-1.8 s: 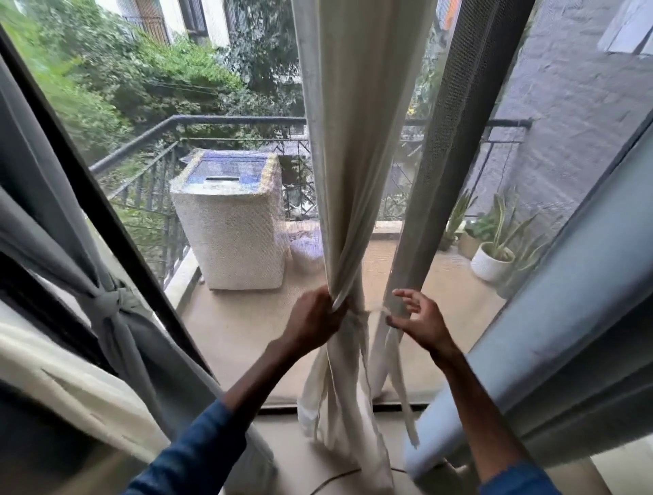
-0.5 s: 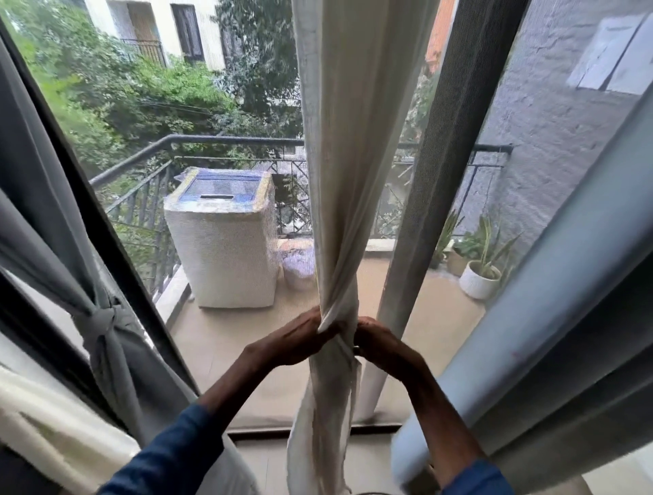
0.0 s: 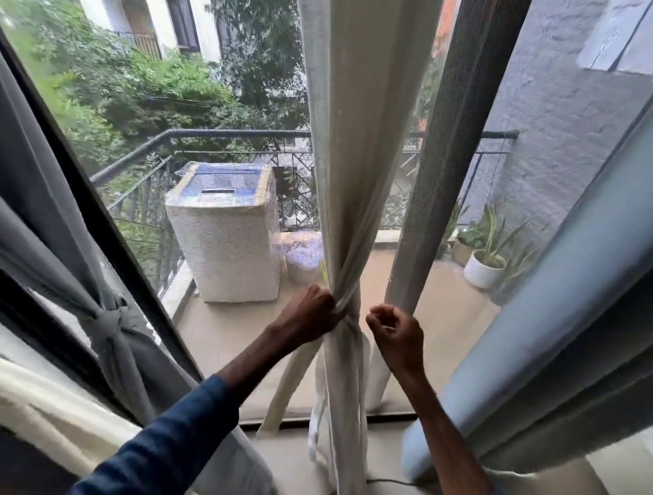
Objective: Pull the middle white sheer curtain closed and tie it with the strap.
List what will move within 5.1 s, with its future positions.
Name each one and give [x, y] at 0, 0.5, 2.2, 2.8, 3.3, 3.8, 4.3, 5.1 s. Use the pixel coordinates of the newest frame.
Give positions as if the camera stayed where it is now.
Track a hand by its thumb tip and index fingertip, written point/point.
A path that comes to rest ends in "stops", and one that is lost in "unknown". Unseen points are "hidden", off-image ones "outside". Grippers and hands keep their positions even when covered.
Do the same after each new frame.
white sheer curtain: [352, 214] [352, 213] [353, 240] [360, 221] [364, 216] [357, 222] [351, 229] [353, 247]
white fabric strap: [298, 367] [339, 366] [346, 337] [360, 345] [393, 332] [375, 305] [352, 325] [355, 343]
left hand: [347, 305]/[322, 312] [345, 297]/[345, 306] [356, 327]/[332, 341] [356, 303]/[348, 316] [359, 312]/[355, 316] [347, 313]/[346, 325] [342, 326]/[348, 331] [342, 333]/[349, 340]
right hand: [366, 317]/[370, 315] [330, 333]/[327, 332] [365, 274]/[365, 295] [345, 352]/[362, 338] [407, 348]/[402, 347] [371, 315]/[374, 308] [357, 329]/[354, 323] [361, 342]/[357, 337]

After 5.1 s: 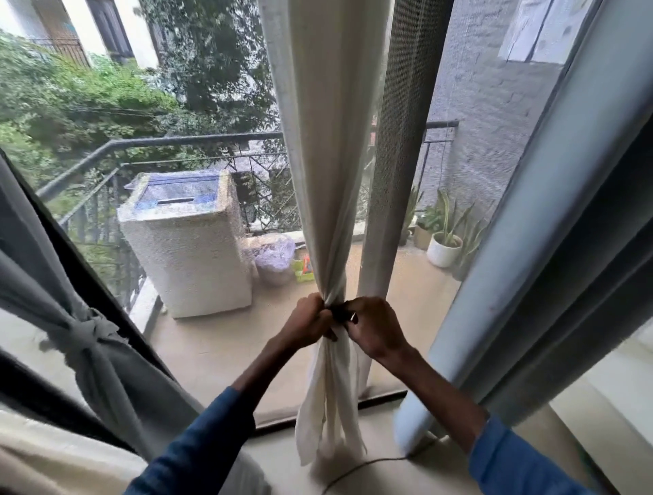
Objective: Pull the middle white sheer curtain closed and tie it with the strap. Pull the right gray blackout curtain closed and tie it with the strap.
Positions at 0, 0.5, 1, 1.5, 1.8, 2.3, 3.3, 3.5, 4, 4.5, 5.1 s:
white sheer curtain: [329, 219] [346, 221] [318, 206] outside stops
white fabric strap: [339, 312] [345, 323] [327, 284] [327, 284] hidden hidden hidden hidden hidden hidden hidden
gray blackout curtain: [561, 245] [561, 245] [561, 245] [561, 245] [561, 245] hidden hidden hidden hidden hidden outside
left hand: [324, 316]/[330, 323] [335, 316]/[326, 319] [322, 281]/[294, 307] [419, 205]/[420, 210] [620, 49]/[599, 35] outside outside outside outside outside outside
right hand: [342, 322]/[337, 318] [346, 338]/[345, 322] [357, 309]/[353, 293] [435, 224]/[432, 215] [648, 37]/[641, 31] outside unknown

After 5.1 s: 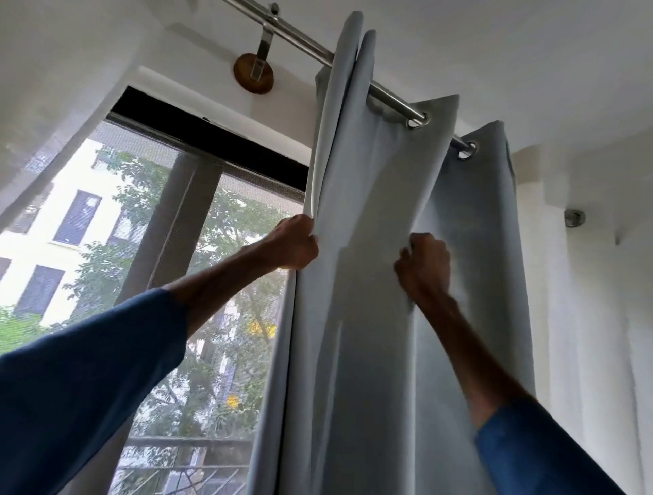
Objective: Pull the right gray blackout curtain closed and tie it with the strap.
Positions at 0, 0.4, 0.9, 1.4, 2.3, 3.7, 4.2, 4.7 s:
gray blackout curtain: [388, 286] [368, 284] [363, 300] [377, 322] [362, 313] [326, 308] [326, 329] [323, 342]
left hand: [316, 233]/[304, 237] [295, 243]/[294, 239] [306, 267]/[298, 264] [337, 267]/[318, 295] [319, 276]/[295, 282] [324, 273]/[305, 283] [333, 289]/[306, 281] [338, 294]/[306, 284]
right hand: [406, 260]/[409, 262] [320, 215]/[317, 208] [314, 287]/[309, 264] [314, 307]/[308, 292] [425, 285]/[423, 294] [334, 321]/[328, 278] [350, 303]/[353, 302] [364, 336]/[368, 343]

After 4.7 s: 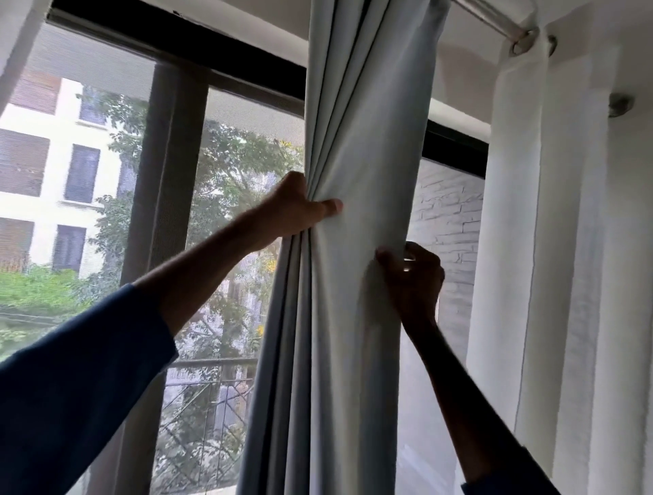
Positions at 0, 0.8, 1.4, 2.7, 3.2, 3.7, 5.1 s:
gray blackout curtain: [342, 255] [330, 256] [327, 386] outside outside outside outside
left hand: [354, 201]/[318, 198] [348, 220]/[321, 208] [335, 267]/[303, 263] outside outside outside outside
right hand: [383, 248]/[387, 255] [360, 245]/[369, 228] [339, 311]/[339, 314] outside outside outside outside

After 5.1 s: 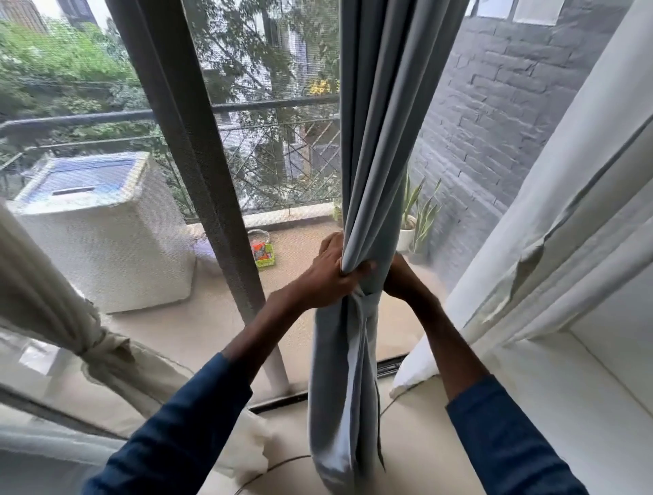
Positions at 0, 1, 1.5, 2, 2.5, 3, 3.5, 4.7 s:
gray blackout curtain: [369, 225] [367, 212] [358, 211] [348, 215] [357, 216] [356, 203] [358, 202] [364, 204]
gray fabric strap: [367, 298] [343, 320] [374, 339] [381, 285] [407, 280] [373, 289] [350, 297] [365, 288]
left hand: [375, 264]/[367, 245] [364, 246]/[354, 239] [353, 237]/[342, 234] [357, 244]/[348, 251] [362, 261]/[364, 263] [347, 268]/[348, 279] [345, 271]/[352, 271] [370, 242]/[368, 259]
right hand: [359, 261]/[364, 248] [331, 307]/[356, 287] [359, 301]/[354, 297] [424, 288]/[408, 286] [439, 259]/[446, 260] [376, 259]/[364, 251] [356, 279]/[353, 260] [375, 257]/[382, 257]

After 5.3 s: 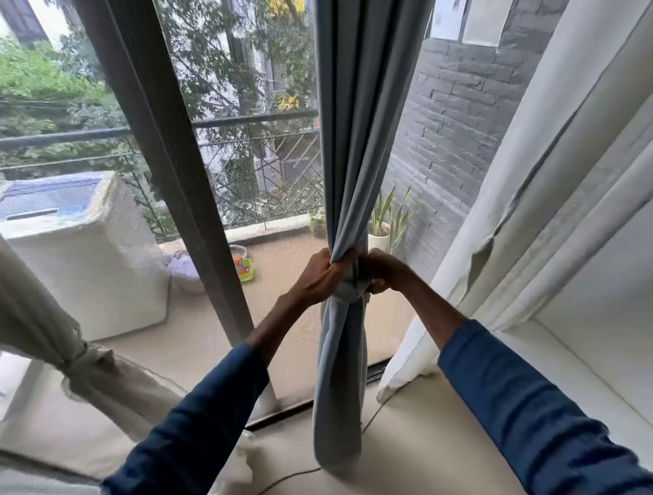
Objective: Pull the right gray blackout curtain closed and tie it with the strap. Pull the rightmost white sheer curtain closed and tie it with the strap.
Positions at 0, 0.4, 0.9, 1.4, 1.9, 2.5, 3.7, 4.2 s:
gray blackout curtain: [349, 219] [337, 211] [328, 211] [327, 216] [331, 221] [348, 219] [338, 102] [338, 102]
gray fabric strap: [350, 289] [343, 274] [338, 271] [335, 273] [338, 295] [344, 288] hidden hidden
left hand: [358, 248]/[355, 263] [346, 233]/[344, 242] [338, 231]/[339, 235] [338, 230]/[335, 245] [339, 241]/[348, 245] [339, 291]/[302, 307] [580, 150]/[569, 120] outside
right hand: [356, 266]/[362, 274] [358, 287]/[352, 291] [344, 284]/[342, 287] [340, 285]/[336, 281] [347, 324]/[347, 320] [361, 312]/[358, 307] [604, 168]/[605, 156] outside

